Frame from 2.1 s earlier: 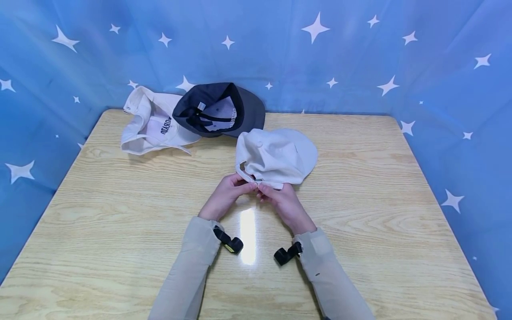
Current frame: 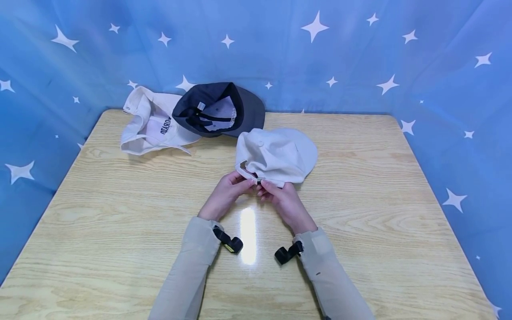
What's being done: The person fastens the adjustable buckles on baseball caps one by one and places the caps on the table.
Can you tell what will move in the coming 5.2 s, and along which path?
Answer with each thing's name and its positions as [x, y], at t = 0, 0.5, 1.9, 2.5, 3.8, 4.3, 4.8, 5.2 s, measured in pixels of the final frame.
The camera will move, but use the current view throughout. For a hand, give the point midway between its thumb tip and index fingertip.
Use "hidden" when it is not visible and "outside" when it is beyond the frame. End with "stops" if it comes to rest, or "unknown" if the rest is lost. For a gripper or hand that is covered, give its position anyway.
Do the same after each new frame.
left hand: [261, 178] [242, 163] [237, 164] [241, 164] [245, 165] stops
right hand: [267, 182] [271, 176] [313, 161] [316, 161] stops

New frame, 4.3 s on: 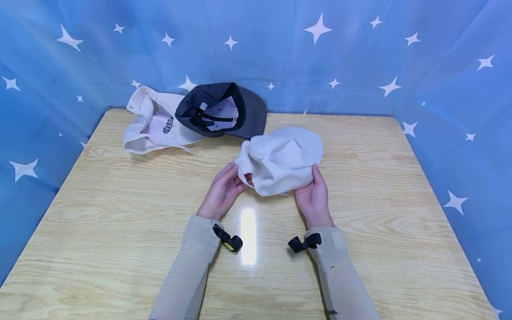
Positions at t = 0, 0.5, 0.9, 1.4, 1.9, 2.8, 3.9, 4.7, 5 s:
white baseball cap with thin black lettering: [280, 161] [280, 161] [280, 161] [280, 161] [280, 161] [286, 161] [320, 159] [323, 157] [327, 157]
left hand: [247, 166] [248, 166] [248, 166] [248, 166] [249, 165] [254, 172] [289, 167] [318, 169] [325, 173]

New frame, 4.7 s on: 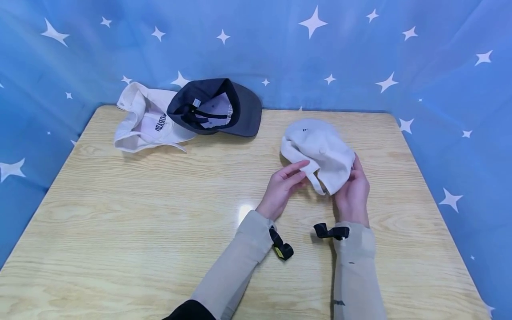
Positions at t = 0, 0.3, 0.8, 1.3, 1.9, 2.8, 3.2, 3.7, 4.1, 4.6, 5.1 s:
white baseball cap with thin black lettering: [318, 156] [321, 155] [321, 153] [322, 150] [331, 154] stops
left hand: [313, 167] [320, 172] [323, 176] [304, 162] [304, 160] [251, 146] [221, 140] [210, 136] [206, 136] [202, 133] [220, 137]
right hand: [355, 159] [366, 155] [357, 162] [359, 166] [379, 162] [310, 125] [295, 136] [285, 147] [280, 150] [279, 151] [275, 149]

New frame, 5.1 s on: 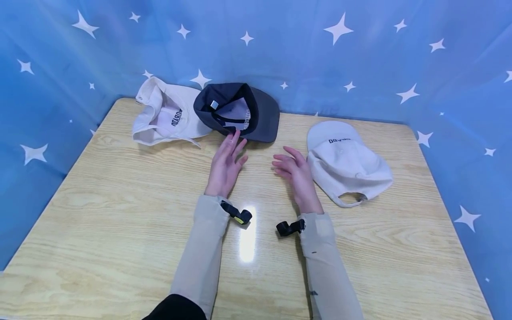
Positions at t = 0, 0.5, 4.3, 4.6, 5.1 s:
dark navy baseball cap: [237, 112] [244, 122] [252, 149] [252, 146] [259, 140]
left hand: [237, 137] [245, 150] [232, 168] [229, 159] [227, 151]

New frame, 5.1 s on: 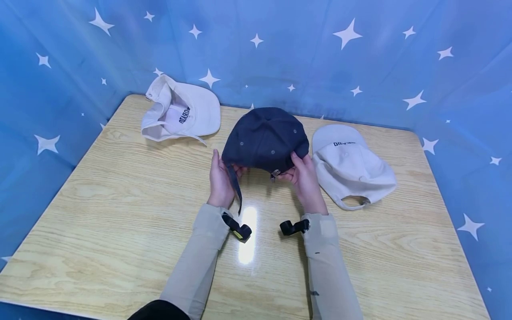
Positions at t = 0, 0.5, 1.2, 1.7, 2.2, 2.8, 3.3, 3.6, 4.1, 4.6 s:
left hand: [233, 150] [266, 164] [262, 168] [254, 161] [252, 155] [248, 154] stops
right hand: [297, 151] [297, 151] [301, 153] [301, 151] [291, 155] [278, 170] [287, 164] [283, 166] [280, 168] [280, 169]

